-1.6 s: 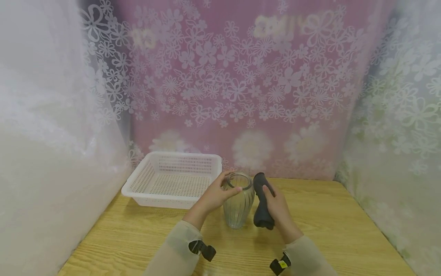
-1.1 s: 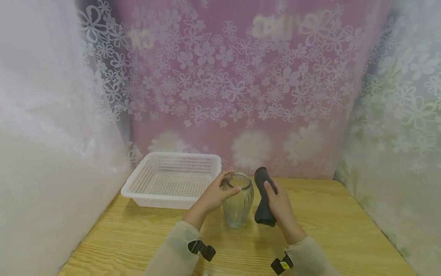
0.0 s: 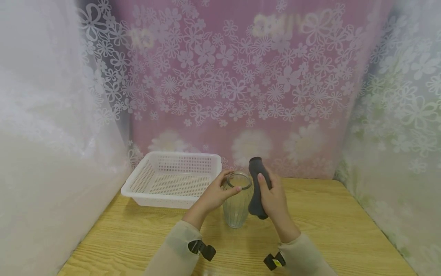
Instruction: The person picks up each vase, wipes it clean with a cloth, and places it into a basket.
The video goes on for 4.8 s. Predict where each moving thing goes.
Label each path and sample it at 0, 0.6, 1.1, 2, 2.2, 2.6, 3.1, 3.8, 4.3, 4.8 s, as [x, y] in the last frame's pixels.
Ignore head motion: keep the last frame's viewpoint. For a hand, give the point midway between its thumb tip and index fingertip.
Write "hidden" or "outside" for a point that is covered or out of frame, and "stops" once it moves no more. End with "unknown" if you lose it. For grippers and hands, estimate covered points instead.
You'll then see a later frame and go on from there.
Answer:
dark gray rolled cloth: [258, 188] [250, 187] [251, 189] [254, 194] [254, 195] [255, 198] [255, 202] [252, 211] [251, 216] [251, 218]
right hand: [264, 168] [253, 170] [255, 173] [263, 178] [264, 180] [265, 182] [265, 186] [261, 192] [259, 194] [257, 196]

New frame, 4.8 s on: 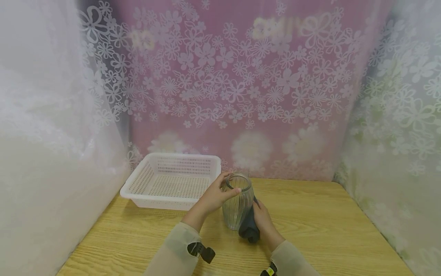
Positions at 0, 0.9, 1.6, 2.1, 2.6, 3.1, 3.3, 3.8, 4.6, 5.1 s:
dark gray rolled cloth: [250, 220] [252, 220] [260, 210] [267, 202] [268, 195] [263, 190] [256, 189] [249, 189] stops
right hand: [256, 198] [255, 198] [264, 192] [273, 184] [275, 176] [269, 170] [262, 171] [254, 172] [252, 175] [255, 177]

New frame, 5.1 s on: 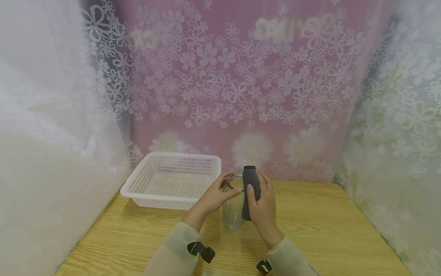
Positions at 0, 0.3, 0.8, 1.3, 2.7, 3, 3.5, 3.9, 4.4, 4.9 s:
dark gray rolled cloth: [251, 192] [251, 193] [254, 196] [254, 200] [251, 218] [250, 221] [250, 222] [250, 223] [252, 222] [257, 214]
right hand: [256, 177] [258, 178] [262, 181] [263, 186] [258, 197] [258, 199] [257, 200] [257, 200] [256, 199] [261, 196]

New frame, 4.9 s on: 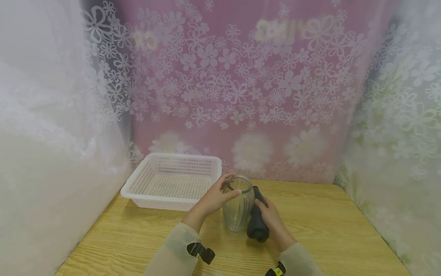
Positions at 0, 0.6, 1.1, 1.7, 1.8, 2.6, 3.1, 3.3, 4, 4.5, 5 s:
dark gray rolled cloth: [258, 215] [263, 207] [267, 204] [268, 202] [268, 202] [267, 200] [264, 198] [261, 197] [253, 193] [251, 195] [251, 196]
right hand: [262, 197] [270, 189] [274, 185] [276, 183] [276, 183] [276, 182] [270, 180] [267, 178] [258, 178] stops

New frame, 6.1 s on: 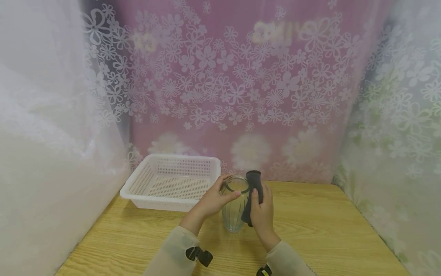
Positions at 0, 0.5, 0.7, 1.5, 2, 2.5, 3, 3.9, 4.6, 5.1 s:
dark gray rolled cloth: [252, 198] [253, 201] [252, 201] [251, 212] [248, 220] [248, 224] [252, 223] [264, 202] [260, 193] [251, 194]
right hand: [259, 184] [260, 186] [261, 187] [259, 195] [256, 201] [256, 201] [256, 201] [271, 184] [266, 176] [256, 177]

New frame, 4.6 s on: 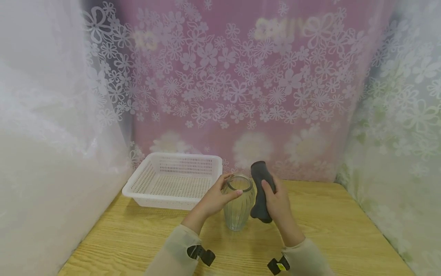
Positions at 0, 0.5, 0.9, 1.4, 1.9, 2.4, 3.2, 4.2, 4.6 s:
dark gray rolled cloth: [262, 192] [253, 192] [251, 193] [253, 194] [255, 197] [255, 199] [256, 205] [253, 215] [253, 219]
right hand: [268, 174] [258, 176] [255, 177] [260, 179] [263, 181] [264, 184] [264, 189] [260, 196] [259, 198]

